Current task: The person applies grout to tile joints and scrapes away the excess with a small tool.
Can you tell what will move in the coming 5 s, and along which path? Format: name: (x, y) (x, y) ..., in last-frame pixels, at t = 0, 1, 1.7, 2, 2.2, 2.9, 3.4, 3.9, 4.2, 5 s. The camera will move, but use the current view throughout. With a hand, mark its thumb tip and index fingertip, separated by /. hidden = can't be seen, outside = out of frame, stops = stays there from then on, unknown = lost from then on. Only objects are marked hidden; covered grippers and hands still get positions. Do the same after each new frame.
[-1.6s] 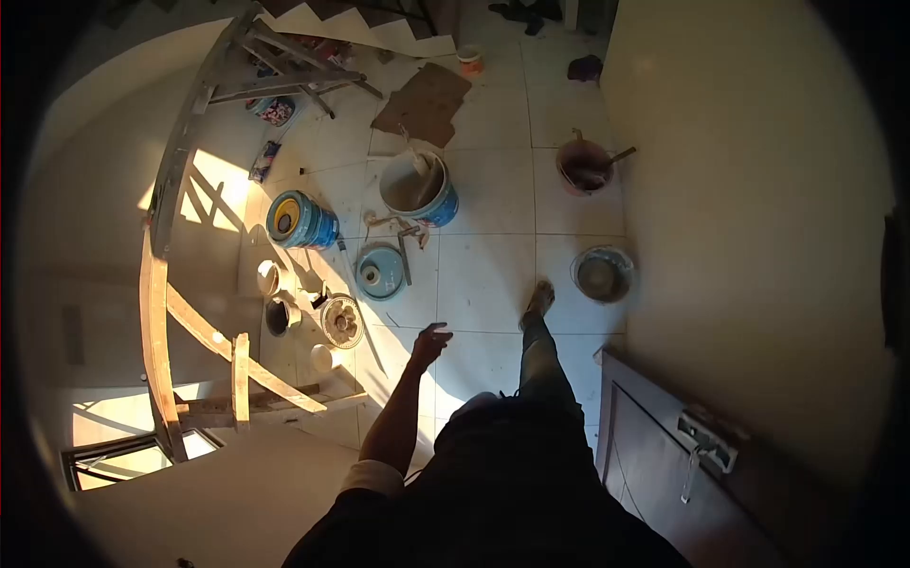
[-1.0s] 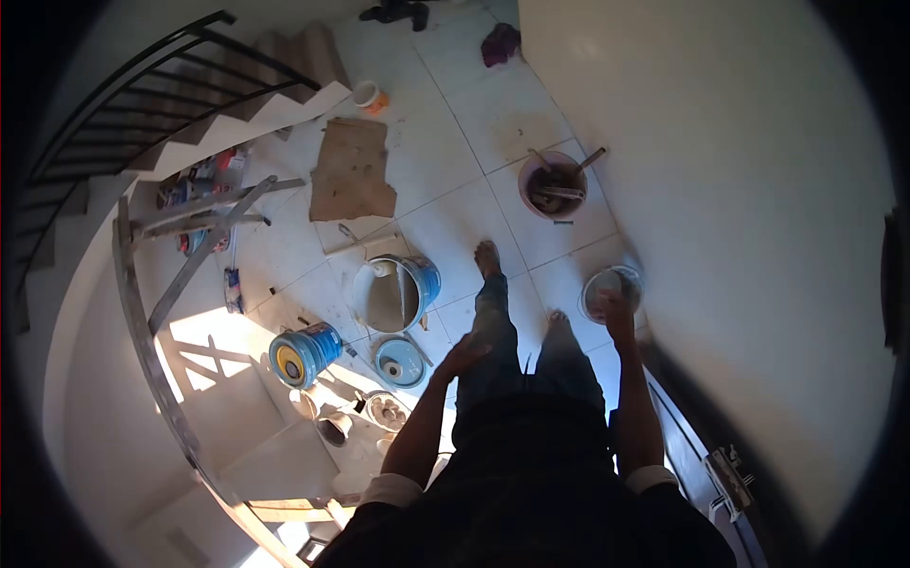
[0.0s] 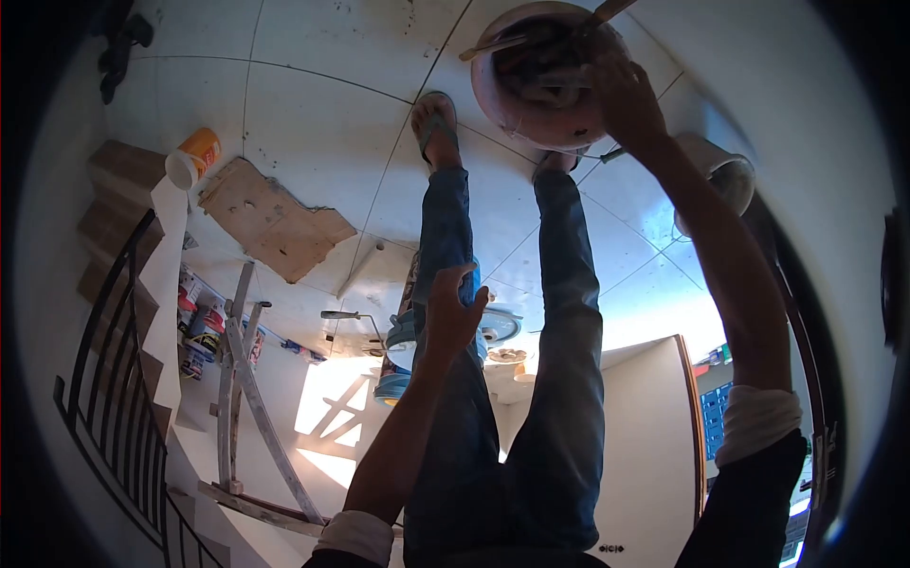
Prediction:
hammer with wooden handle: (600, 17) (600, 17) (600, 17) (600, 17) (600, 17) (565, 120) (548, 163) (540, 163) (544, 166) (536, 163)
roll of tape: hidden (564, 84) (578, 109) (591, 58) stops
left hand: (484, 289)/(470, 263) (502, 124)/(499, 117) (521, 128)/(501, 110) (513, 148)/(495, 118) (510, 134)/(494, 100) (534, 137)/(533, 85) (552, 155)/(566, 125) (549, 152)/(556, 124) stops
right hand: (603, 90)/(594, 67) (562, 117)/(575, 100) (540, 126)/(570, 97) (603, 130)/(630, 119) (626, 124)/(645, 116) (553, 108)/(561, 89) (567, 165)/(562, 134) (553, 66)/(566, 54) (555, 58)/(570, 42) (550, 52)/(564, 37)

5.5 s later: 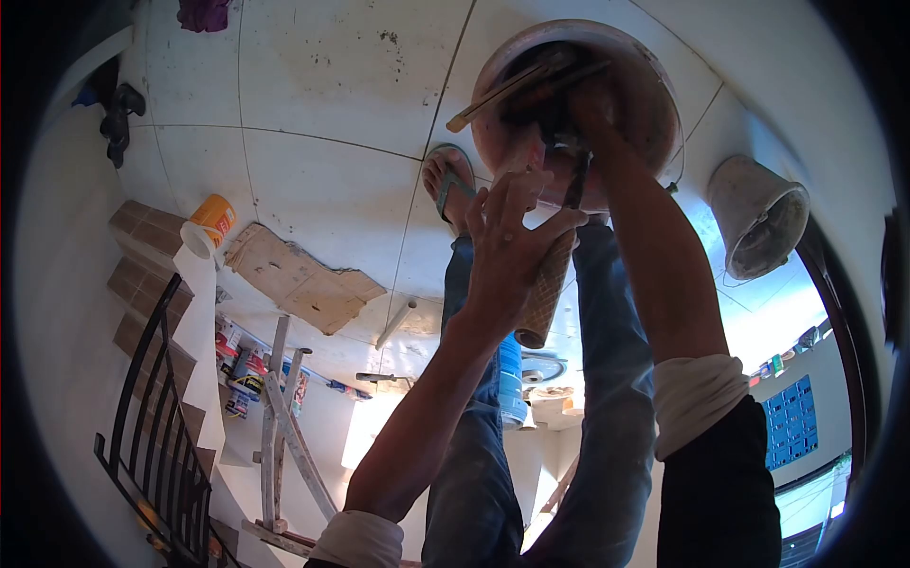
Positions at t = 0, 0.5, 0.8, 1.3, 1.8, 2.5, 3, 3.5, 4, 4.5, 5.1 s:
pink plastic bucket: (576, 111) (576, 111) (576, 111) (576, 111) (582, 122) (307, 99) (263, 91) (284, 84) stops
small flat scraper: hidden hidden (636, 116) (700, 231) (674, 341) (536, 404) (612, 424) (745, 409) (782, 305) (791, 211) (792, 204)
hammer with wooden handle: (555, 256) (562, 231) (562, 175) (151, 97) (151, 97) (151, 97) (151, 97) (151, 97) hidden hidden hidden
pink-handled flat tool: (525, 163) (524, 148) (521, 137) (202, 140) (202, 140) (202, 140) (202, 140) (202, 140) hidden hidden hidden
left hand: (568, 247)/(580, 220) (579, 226)/(584, 197) (583, 183)/(576, 150) (656, 245)/(657, 205) (667, 243)/(662, 224) (277, 137)/(267, 133) (269, 151)/(248, 134) (544, 320)/(523, 273) (762, 339)/(771, 316) (793, 225)/(798, 213) (731, 185)/(718, 167)
right hand: (567, 70)/(586, 59) (581, 82)/(594, 75) (649, 147)/(642, 145) (692, 257)/(686, 239) (665, 357)/(659, 350) (529, 419)/(523, 412) (612, 445)/(595, 429) (742, 416)/(733, 407) (785, 308)/(775, 308) (789, 214)/(789, 214) (788, 209)/(788, 209)

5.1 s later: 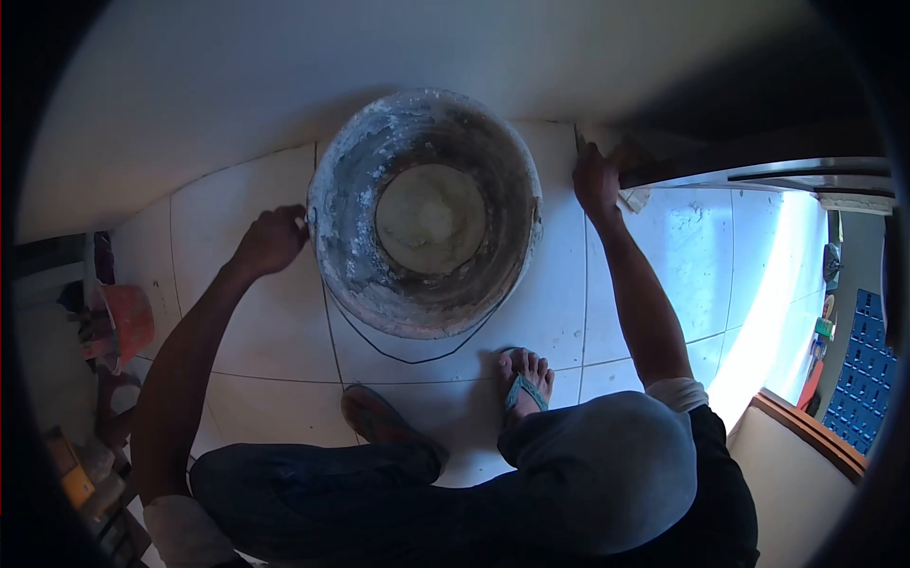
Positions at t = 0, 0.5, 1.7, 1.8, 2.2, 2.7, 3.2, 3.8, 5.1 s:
small flat scraper: (582, 143) hidden (580, 130) (583, 130) (589, 183) (594, 342) (595, 307) (594, 307) (592, 253)
left hand: (312, 227)/(299, 225) (373, 320)/(338, 303) (344, 155)/(313, 142) (346, 153)/(315, 142) (341, 155)/(316, 139) stops
right hand: (585, 155)/(587, 155) (587, 150)/(593, 137) (580, 148)/(582, 142) (581, 147)/(584, 142) (590, 192)/(594, 191) (599, 338)/(601, 340) (594, 309)/(591, 322) (594, 310)/(589, 324) (593, 255)/(592, 269)

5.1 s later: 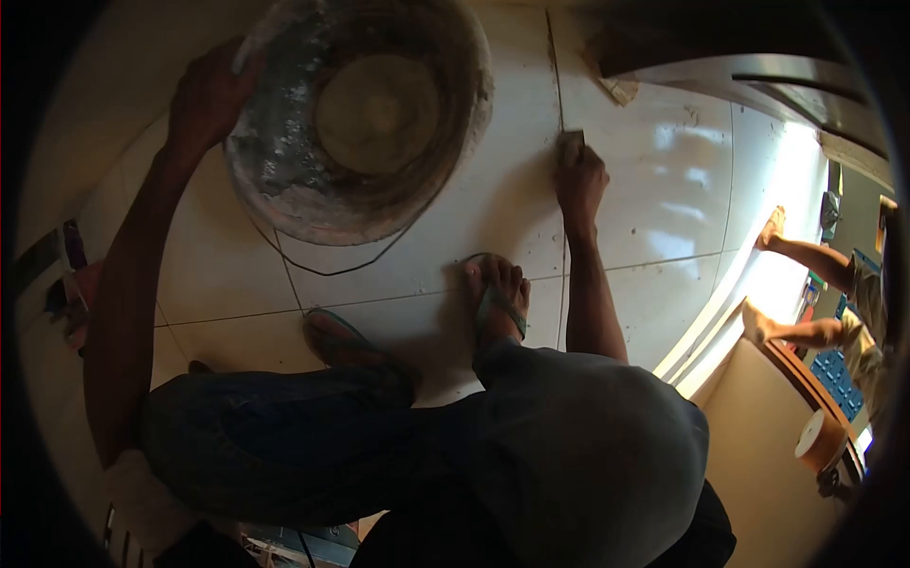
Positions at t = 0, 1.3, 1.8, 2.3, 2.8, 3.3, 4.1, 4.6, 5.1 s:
small flat scraper: (572, 143) (569, 116) (568, 101) (569, 107) (559, 53) (557, 22) (572, 177) (576, 204) (572, 216)
right hand: (573, 145)/(572, 162) (568, 103)/(566, 118) (570, 104)/(571, 118) (569, 97)/(570, 112) (553, 55)/(550, 66) (542, 47)/(556, 44) (574, 177)/(574, 190) (578, 202)/(578, 216) (577, 225)/(577, 238)

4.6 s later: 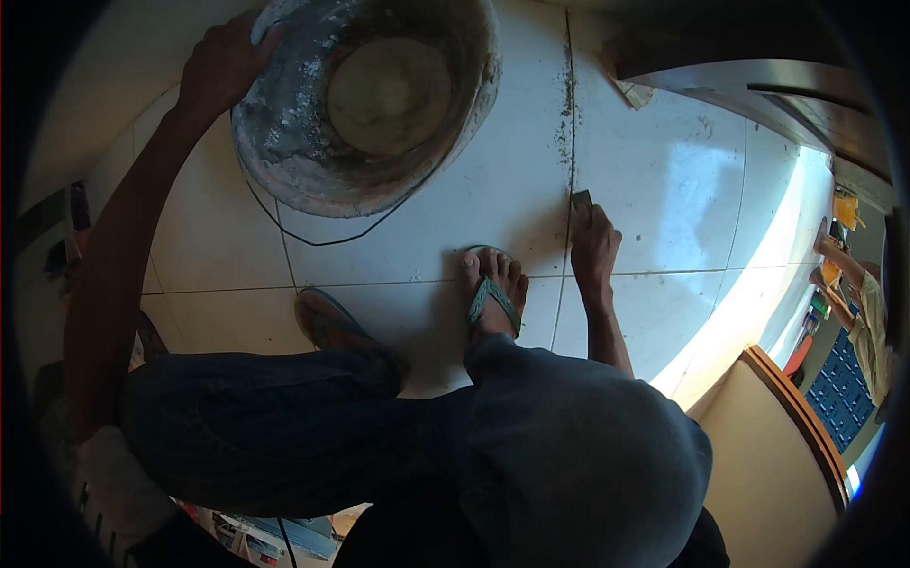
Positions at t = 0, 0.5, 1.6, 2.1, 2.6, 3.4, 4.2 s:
small flat scraper: (582, 203) (577, 214) (580, 258) (580, 257) (562, 214) (585, 238) (574, 282)
left hand: (278, 31)/(257, 17) (280, 28)/(260, 13) (251, 32)/(236, 7) (253, 39)/(240, 9) (272, 40)/(257, 25) (251, 43)/(241, 20) (252, 41)/(240, 19)
right hand: (584, 200)/(583, 215) (581, 224)/(580, 238) (582, 251)/(568, 265) (582, 252)/(568, 271) (563, 225)/(551, 240) (590, 243)/(573, 258) (574, 282)/(573, 296)

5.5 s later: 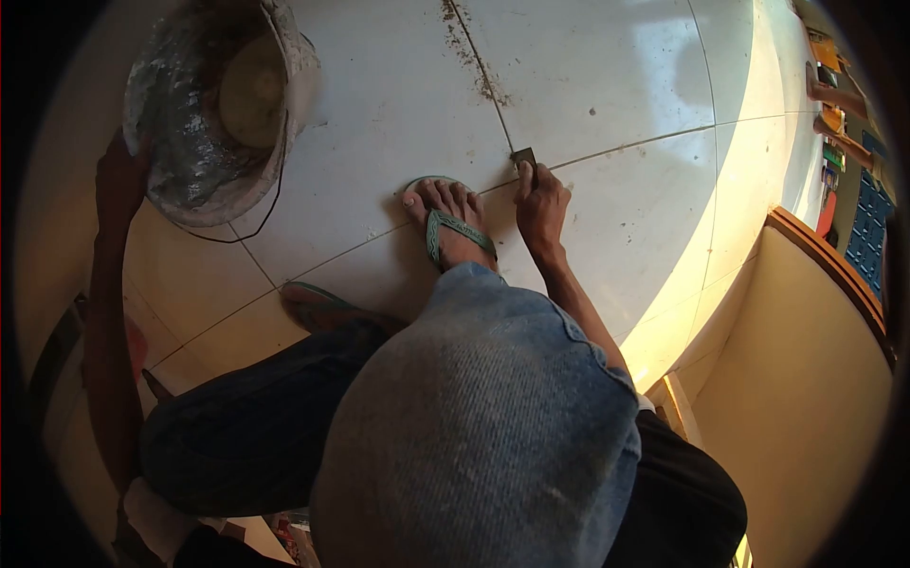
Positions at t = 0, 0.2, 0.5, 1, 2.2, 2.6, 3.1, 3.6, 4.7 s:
small flat scraper: (523, 160) (526, 164) (519, 148) (517, 142) (697, 137) (600, 165) (721, 136) (687, 139) (707, 136)
left hand: (146, 130)/(131, 123) (146, 136)/(132, 131) (148, 135)/(130, 133) (151, 140)/(131, 137) (137, 155)/(123, 141) (137, 147)/(120, 133) (140, 158)/(125, 145) (137, 157)/(121, 142) (139, 165)/(126, 147)
right hand: (524, 159)/(525, 177) (527, 167)/(529, 183) (525, 150)/(528, 169) (523, 144)/(527, 163) (693, 132)/(685, 143) (598, 167)/(589, 187) (716, 131)/(712, 139) (683, 134)/(675, 146) (706, 130)/(702, 134)

